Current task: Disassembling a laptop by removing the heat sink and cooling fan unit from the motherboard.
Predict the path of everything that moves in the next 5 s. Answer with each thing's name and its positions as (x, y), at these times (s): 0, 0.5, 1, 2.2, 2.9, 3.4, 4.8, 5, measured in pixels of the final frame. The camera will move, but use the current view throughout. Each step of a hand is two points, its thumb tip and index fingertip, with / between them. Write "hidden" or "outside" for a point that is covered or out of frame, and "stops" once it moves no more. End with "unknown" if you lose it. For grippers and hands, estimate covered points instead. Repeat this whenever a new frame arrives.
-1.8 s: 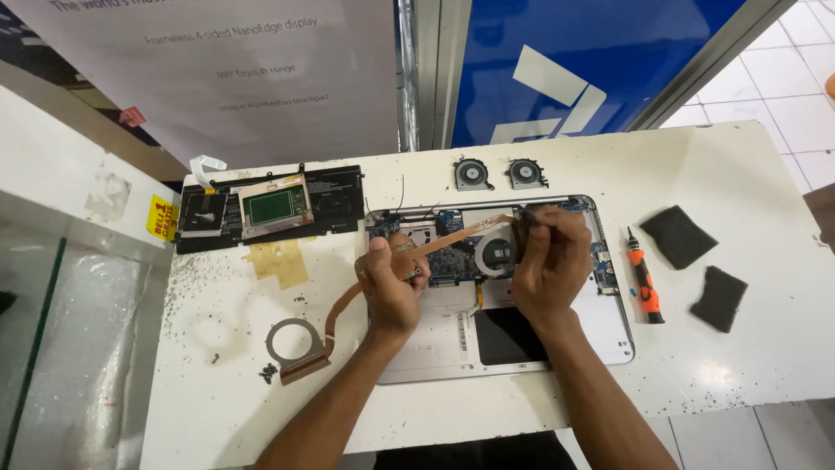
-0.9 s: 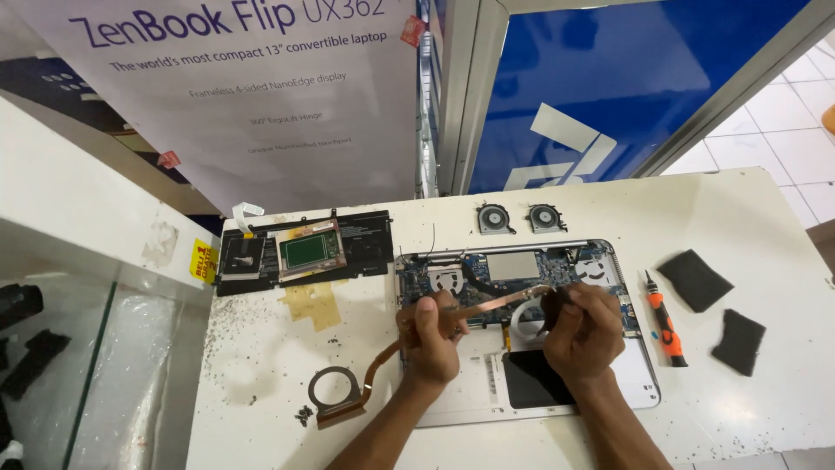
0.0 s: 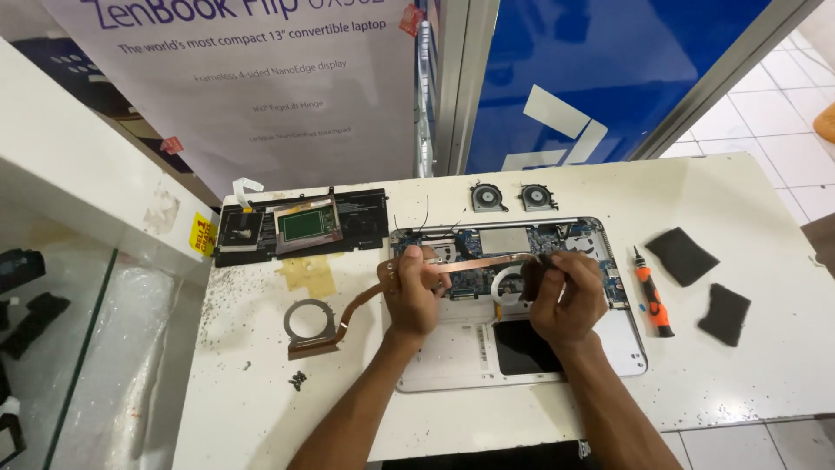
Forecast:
copper and black heat sink with heat pipe: (425, 270) (424, 266) (419, 256) (442, 269) (444, 271) (443, 276) (439, 270) (435, 267)
small black foam piece: (538, 269) (541, 267) (578, 193) (504, 236) (507, 234) (504, 232) (518, 221) (516, 225)
left hand: (419, 249)/(443, 286) (413, 241)/(438, 276) (405, 230)/(436, 268) (424, 252)/(459, 282) (429, 256)/(459, 288) (426, 260)/(458, 283) (420, 252)/(451, 282) (416, 251)/(450, 281)
right hand: (557, 270)/(560, 263) (562, 269)/(559, 263) (589, 194)/(587, 189) (515, 237)/(512, 231) (518, 232)/(514, 226) (532, 228)/(511, 227) (525, 226)/(525, 216) (529, 228)/(522, 220)

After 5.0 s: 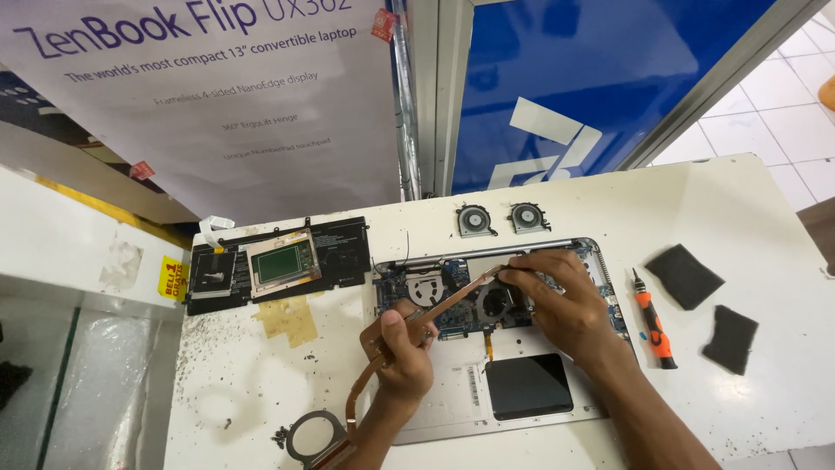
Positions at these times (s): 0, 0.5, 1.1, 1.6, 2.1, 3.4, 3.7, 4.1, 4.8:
small black foam piece: (501, 275) (499, 277) (484, 290) (504, 270) (477, 292) (494, 274) (545, 246) (524, 258) (523, 274)
left hand: (391, 314)/(433, 336) (392, 315)/(434, 338) (415, 319)/(435, 318) (401, 311)/(435, 331) (403, 311)/(437, 331) (424, 316)/(446, 334) (383, 306)/(428, 331) (383, 302)/(425, 329) (377, 304)/(415, 333)
right hand: (516, 277)/(507, 272) (514, 276)/(508, 271) (508, 279)/(486, 289) (527, 261)/(508, 265) (489, 289)/(474, 297) (516, 266)/(498, 273) (559, 244)/(546, 246) (545, 249)/(527, 253) (535, 263)/(520, 266)

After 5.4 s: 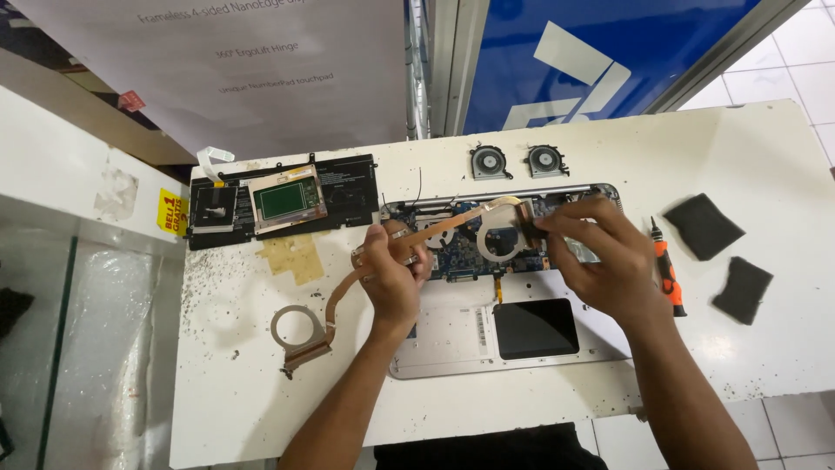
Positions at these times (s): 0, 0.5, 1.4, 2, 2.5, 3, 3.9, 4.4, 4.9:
copper and black heat sink with heat pipe: (398, 245) (371, 263) (381, 300) (318, 261) (225, 324) (202, 320) (247, 309) (248, 306) (243, 314)
small black foam piece: (538, 230) (573, 228) (508, 349) hidden hidden hidden hidden hidden (504, 200)
left hand: (378, 230)/(422, 263) (387, 227)/(424, 263) (398, 294)/(436, 303) (362, 246)/(426, 249) (389, 222)/(399, 223) (374, 210)/(413, 223) (384, 209)/(426, 227) (382, 208)/(423, 226) (375, 214)/(409, 255)
right hand: (553, 223)/(541, 226) (589, 228)/(571, 226) (513, 343)/(509, 369) (435, 296)/(436, 264) (328, 315)/(337, 288) (294, 311)/(301, 289) (346, 297)/(338, 284) (335, 299)/(334, 277) (448, 205)/(454, 214)

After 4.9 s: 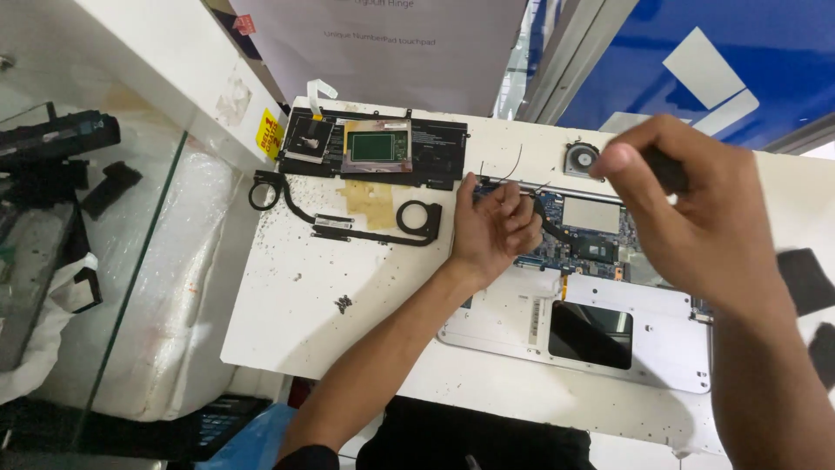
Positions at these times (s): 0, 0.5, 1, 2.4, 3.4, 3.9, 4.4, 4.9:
small black foam piece: (663, 170) (821, 289) hidden hidden (772, 213) (779, 216) (655, 216) (616, 221)
small laptop cooling fan: (582, 159) (582, 159) (582, 159) (582, 159) (609, 157) (686, 172) (625, 211) (595, 213)
left hand: (480, 169)/(506, 217) (497, 175)/(514, 216) (338, 243)/(350, 217) (402, 215)/(417, 195) (603, 174)/(618, 140) (688, 187)/(686, 166) (644, 224)/(619, 202) (607, 254)/(617, 184)
right hand: (602, 161)/(591, 177) (779, 252)/(746, 275) (819, 289)/(795, 305) outside/(804, 295) (778, 214)/(784, 206) (789, 221)/(797, 210) (653, 220)/(666, 207) (622, 220)/(630, 210)

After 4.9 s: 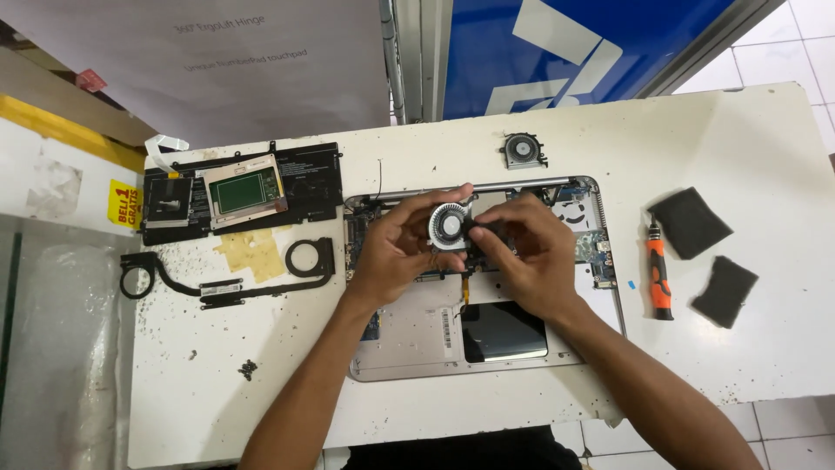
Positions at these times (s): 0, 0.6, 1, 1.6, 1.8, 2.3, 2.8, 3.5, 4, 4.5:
small black foam piece: (471, 230) (466, 242) (465, 249) hidden hidden hidden hidden hidden hidden hidden
small laptop cooling fan: (450, 226) (447, 230) (446, 234) (454, 241) (459, 243) (470, 250) (466, 267) (468, 256) (466, 245) (469, 252)
left hand: (467, 269)/(459, 194) (462, 270)/(451, 200) (467, 267)/(451, 205) (462, 245)/(462, 218) (462, 240)/(467, 221) (474, 275)/(469, 230) (471, 305)/(485, 254) (474, 289)/(476, 238) (484, 279)/(476, 220) (479, 286)/(473, 235)
right hand: (477, 228)/(481, 217) (479, 237)/(464, 247) (476, 237)/(466, 245) (466, 257)/(455, 254) (466, 255)/(460, 246) (478, 260)/(475, 248) (475, 268)/(470, 268) (480, 241)/(474, 235) (484, 235)/(483, 229) (486, 235)/(481, 231)

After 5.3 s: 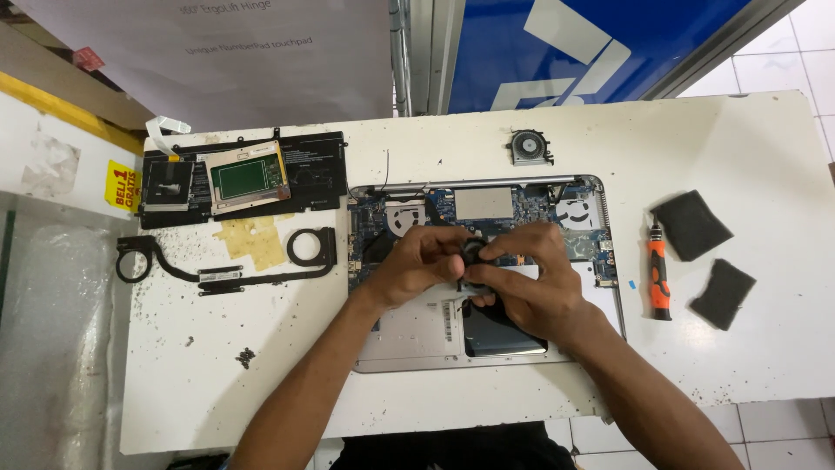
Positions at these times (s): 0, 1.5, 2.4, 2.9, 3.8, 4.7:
small laptop cooling fan: (472, 253) (477, 252) (480, 250) (483, 248) (480, 247) (473, 208)
left hand: (467, 263)/(483, 254) (480, 277)/(488, 250) (490, 283)/(485, 240) (492, 279)/(488, 233) (490, 260)/(487, 227) (463, 228)/(451, 222)
right hand: (482, 266)/(467, 276) (488, 247)/(474, 255) (490, 244)/(481, 237) (494, 245)/(484, 237) (496, 233)/(489, 219) (505, 217)/(501, 205)

